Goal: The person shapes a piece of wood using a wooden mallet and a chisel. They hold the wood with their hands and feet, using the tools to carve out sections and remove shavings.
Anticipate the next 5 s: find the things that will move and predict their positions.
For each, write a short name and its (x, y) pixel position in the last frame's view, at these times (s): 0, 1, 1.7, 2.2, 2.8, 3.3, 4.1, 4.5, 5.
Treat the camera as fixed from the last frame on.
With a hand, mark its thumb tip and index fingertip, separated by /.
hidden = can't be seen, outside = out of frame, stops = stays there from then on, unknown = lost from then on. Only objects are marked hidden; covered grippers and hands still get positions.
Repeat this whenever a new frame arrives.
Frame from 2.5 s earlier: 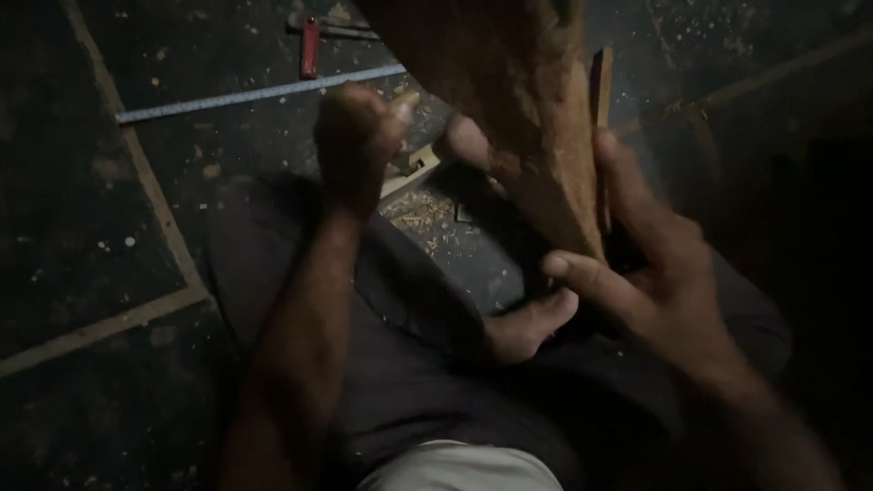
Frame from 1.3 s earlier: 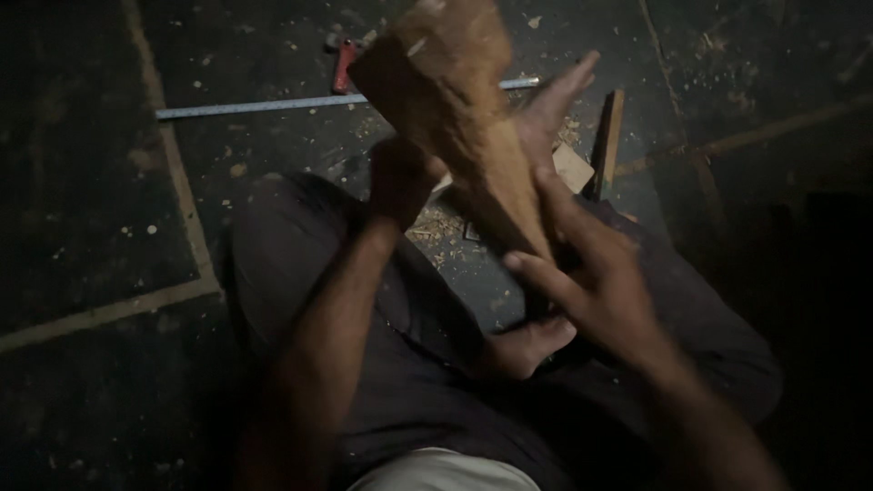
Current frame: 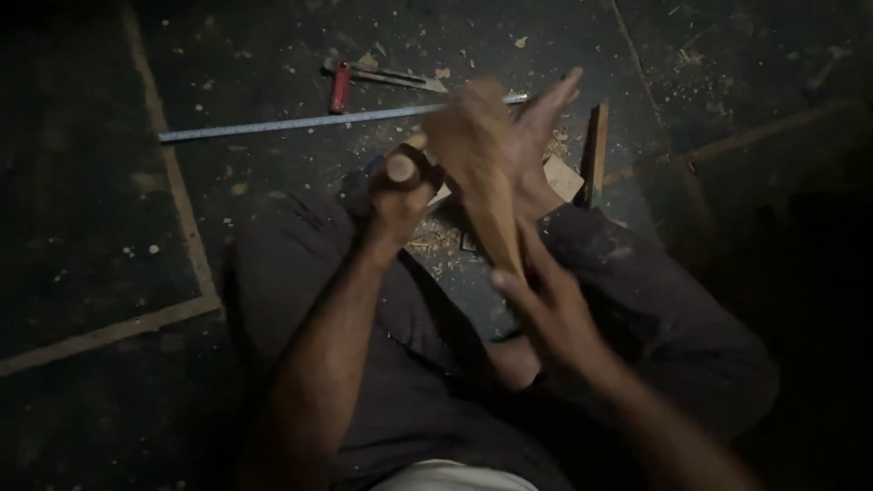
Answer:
wooden mallet: (486, 191) (489, 329) stops
long chisel with brown handle: (401, 172) (380, 149) (418, 172) (466, 160) (420, 117) (409, 181) (426, 169) (465, 155) (435, 117)
left hand: (428, 175)/(419, 163) (429, 144)/(419, 149) (457, 169)/(444, 170) (499, 169)/(483, 156) (465, 115)/(451, 128) (458, 178)/(446, 179) (472, 163)/(455, 166) (495, 164)/(483, 148) (473, 125)/(460, 131)
right hand: (500, 282)/(522, 222) (501, 368)/(508, 329) (498, 364)/(507, 330) (502, 360)/(504, 329) (498, 362)/(505, 337) (497, 355)/(504, 330) stops

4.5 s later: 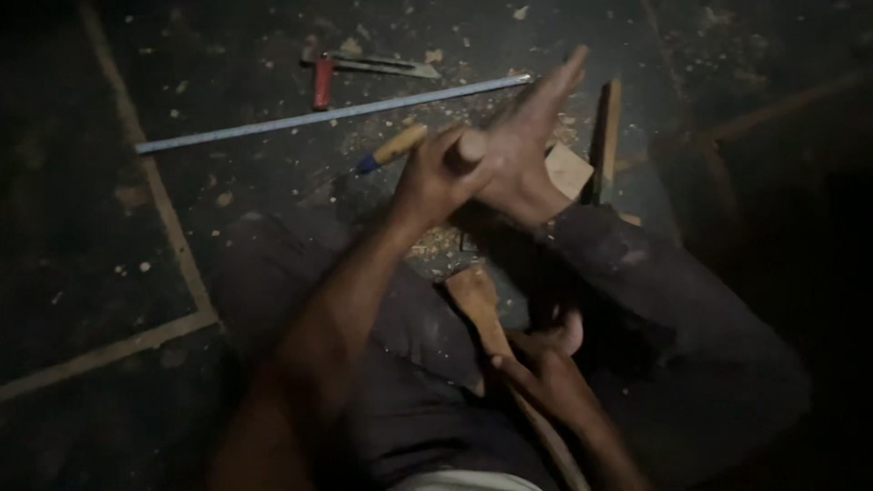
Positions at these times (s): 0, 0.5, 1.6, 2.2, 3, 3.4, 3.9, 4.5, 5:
long chisel with brown handle: (462, 155) (428, 118) (609, 295) (815, 388) (526, 280) (514, 278) (485, 266) (483, 261) (500, 281)
pale wooden plank with mortise: (425, 206) (425, 206) (461, 196) (442, 184) (434, 216) (438, 222) (435, 219) (436, 214) (442, 212)
left hand: (495, 167)/(483, 147) (470, 127)/(456, 132) (480, 204)/(459, 186) (432, 172)/(435, 166) (425, 216)/(429, 208) (435, 229)/(435, 210) (436, 223)/(437, 206) (443, 223)/(442, 201) (443, 224)/(443, 205)
right hand: (500, 362)/(505, 341) (500, 360)/(505, 339) (581, 338)/(573, 333) (745, 404)/(737, 377) (484, 255)/(490, 250) (474, 247)/(481, 240) (454, 241)/(460, 241) (455, 243)/(458, 226) (467, 239)/(470, 230)

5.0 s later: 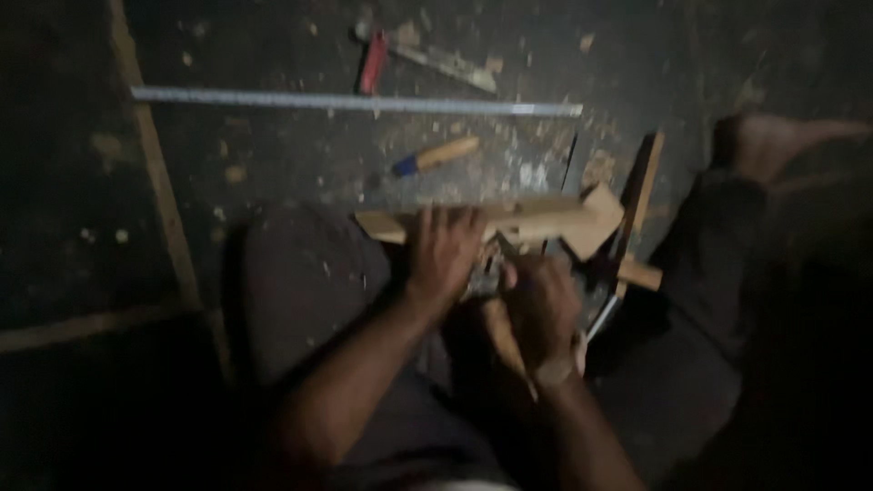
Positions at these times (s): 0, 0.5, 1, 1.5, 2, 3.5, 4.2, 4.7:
long chisel with brown handle: (535, 314) (632, 319) (563, 297) (539, 280) (535, 289) (576, 247) (731, 307) (652, 318)
pale wooden plank with mortise: (475, 222) (471, 220) (472, 215) (474, 212) (466, 219) (473, 205) (463, 221) (467, 195)
left hand: (469, 234)/(472, 212) (461, 226)/(468, 212) (460, 220)/(469, 209) (465, 218)/(476, 206) (450, 218)/(463, 200) (458, 223)/(467, 202) (443, 226)/(460, 202) (451, 217)/(467, 188)
right hand: (505, 263)/(508, 252) (590, 273)/(576, 266) (533, 261)/(528, 259) (514, 238)/(514, 233) (519, 243)/(517, 235) (547, 222)/(536, 224) (709, 276)/(693, 269) (644, 299)/(631, 297)

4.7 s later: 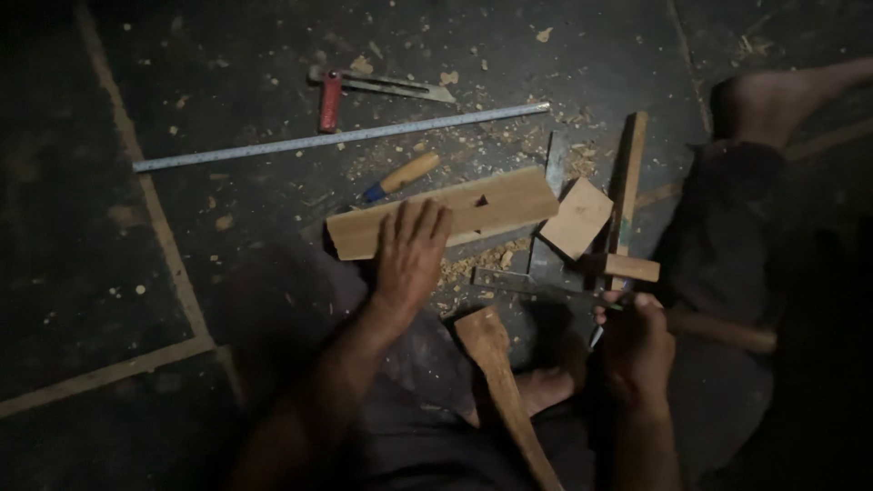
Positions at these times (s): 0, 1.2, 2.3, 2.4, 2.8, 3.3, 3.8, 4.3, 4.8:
long chisel with brown handle: (655, 316) (620, 328) (516, 242) (529, 247) (519, 246) (491, 258) (508, 264) (654, 356) (643, 360)
pale wooden plank with mortise: (445, 214) (445, 221) (437, 214) (440, 204) (438, 208) (440, 206) (446, 197) (443, 229) (443, 235)
left hand: (433, 237)/(442, 208) (446, 229)/(432, 192) (423, 223)/(410, 176) (421, 225)/(410, 182) (422, 226)/(411, 180) (426, 227)/(408, 179) (431, 227)/(421, 184) (430, 233)/(444, 206) (427, 235)/(440, 214)
right hand: (644, 297)/(631, 296) (582, 303)/(576, 294) (490, 234)/(485, 226) (507, 228)/(504, 227) (494, 236)/(489, 234) (469, 251)/(469, 241) (500, 254)/(494, 243) (609, 326)/(600, 327) (599, 338)/(599, 332)

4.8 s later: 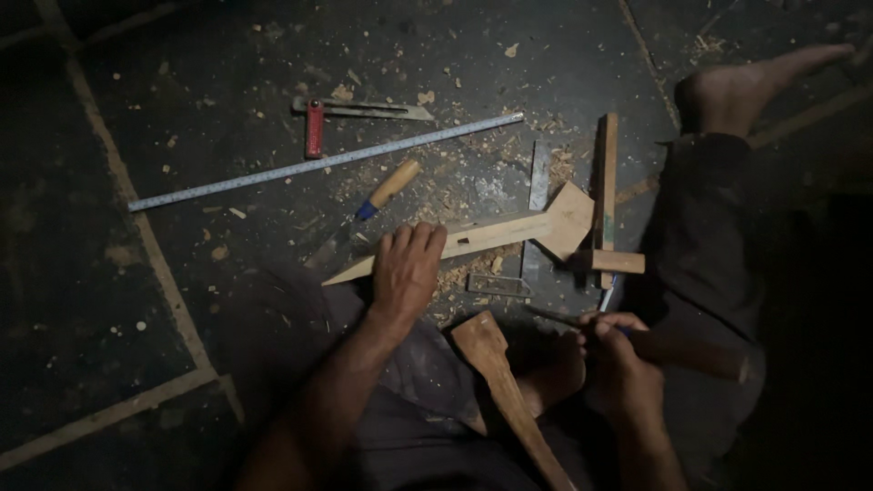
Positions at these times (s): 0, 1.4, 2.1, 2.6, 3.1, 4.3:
wooden mallet: (505, 390) (505, 390) (511, 377) (558, 309) (535, 216) (500, 240)
long chisel with brown handle: (648, 344) (579, 299) (332, 243) (341, 235) (406, 255) (401, 242)
pale wooden plank with mortise: (443, 247) (440, 239) (486, 207) stops
left hand: (428, 248)/(439, 226) (485, 266)/(448, 229) (374, 224)/(359, 227) (378, 211)/(363, 217) (447, 228)/(438, 238) (431, 225)/(420, 238)
right hand: (603, 328)/(603, 322) (548, 325)/(547, 314) (520, 426)/(526, 383) (572, 380)/(580, 311) (572, 360)/(597, 288) (524, 320)/(533, 248)

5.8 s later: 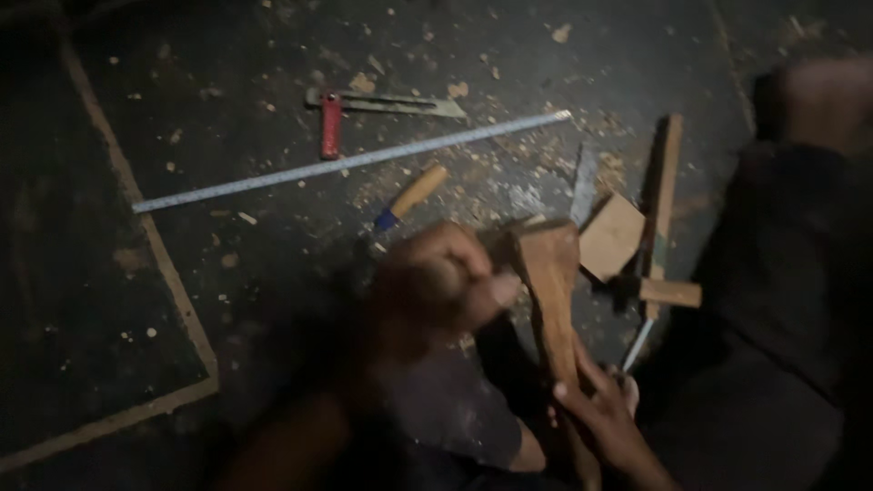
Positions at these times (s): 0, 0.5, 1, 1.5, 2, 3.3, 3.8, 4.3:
wooden mallet: (554, 314) (781, 300) (660, 291) (512, 285) (512, 292) (506, 289) (565, 340) (533, 317)
long chisel with brown handle: (436, 282) (482, 284) (492, 240) hidden hidden hidden (451, 271) (419, 291)
left hand: (502, 286)/(471, 290) (553, 299)/(507, 287) (526, 258)/(505, 243) (508, 267)/(519, 232) (496, 265)/(491, 233) (496, 268)/(490, 261) (496, 269)/(477, 275) (474, 273)/(460, 286)
right hand: (557, 375)/(570, 338) (710, 474)/(714, 354) (656, 483)/(749, 378) (573, 410)/(598, 307) (572, 403)/(589, 321) (594, 417)/(596, 311) (570, 413)/(589, 361) (533, 395)/(567, 338)

